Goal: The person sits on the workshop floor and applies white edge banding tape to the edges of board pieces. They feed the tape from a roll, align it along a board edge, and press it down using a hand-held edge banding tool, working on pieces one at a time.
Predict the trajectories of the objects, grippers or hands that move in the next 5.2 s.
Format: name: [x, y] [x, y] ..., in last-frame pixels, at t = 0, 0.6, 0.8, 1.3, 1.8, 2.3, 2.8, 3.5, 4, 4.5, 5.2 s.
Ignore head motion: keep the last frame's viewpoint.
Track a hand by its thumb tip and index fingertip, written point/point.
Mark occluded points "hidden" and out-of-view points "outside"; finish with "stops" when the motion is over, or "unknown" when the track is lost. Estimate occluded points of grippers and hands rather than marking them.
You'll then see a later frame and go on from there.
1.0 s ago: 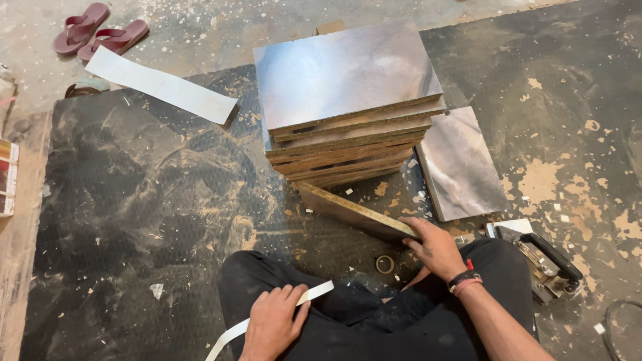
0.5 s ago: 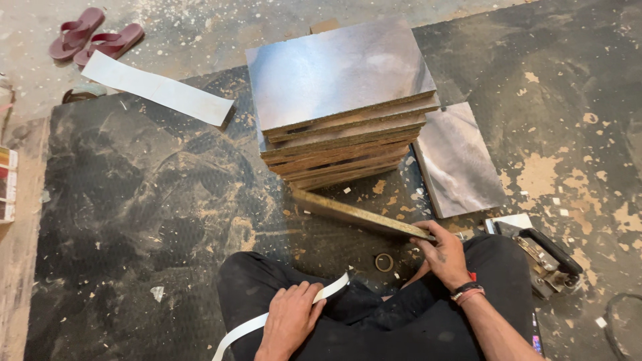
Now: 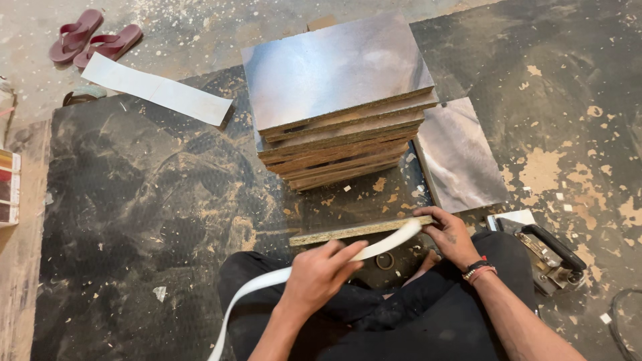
laminated board piece: [359, 232] [375, 228] [379, 229] [355, 227] [354, 221] [355, 224] [380, 221] [382, 220] [389, 219] [331, 230] [359, 222]
white edge banding tape: [281, 276] [302, 243] [302, 241] [318, 228] [301, 207] [316, 224] [308, 228] [306, 230] [306, 229] [289, 232] [257, 240]
metal iron with black handle: [551, 259] [551, 259] [551, 259] [551, 259] [551, 259] [551, 259] [551, 259] [536, 254] [556, 223] [433, 212] [348, 220]
left hand: [359, 267]/[360, 243] [376, 232]/[377, 218] [376, 231]/[377, 218] [312, 235]/[311, 222] [286, 208]/[287, 201] [322, 225]/[321, 203] [375, 223]/[376, 216] [377, 224]/[379, 217] [382, 222]/[386, 214] [386, 220]/[389, 212] [325, 225]/[324, 215]
right hand: [422, 225]/[411, 209] [415, 228]/[419, 201] [414, 228]/[414, 210] [414, 218]/[415, 207] [421, 212]/[419, 200] [421, 214]/[420, 202] [430, 214]/[430, 197] [523, 233]/[534, 229] [570, 194]/[573, 195] [431, 184]/[440, 173] [343, 194]/[357, 182]

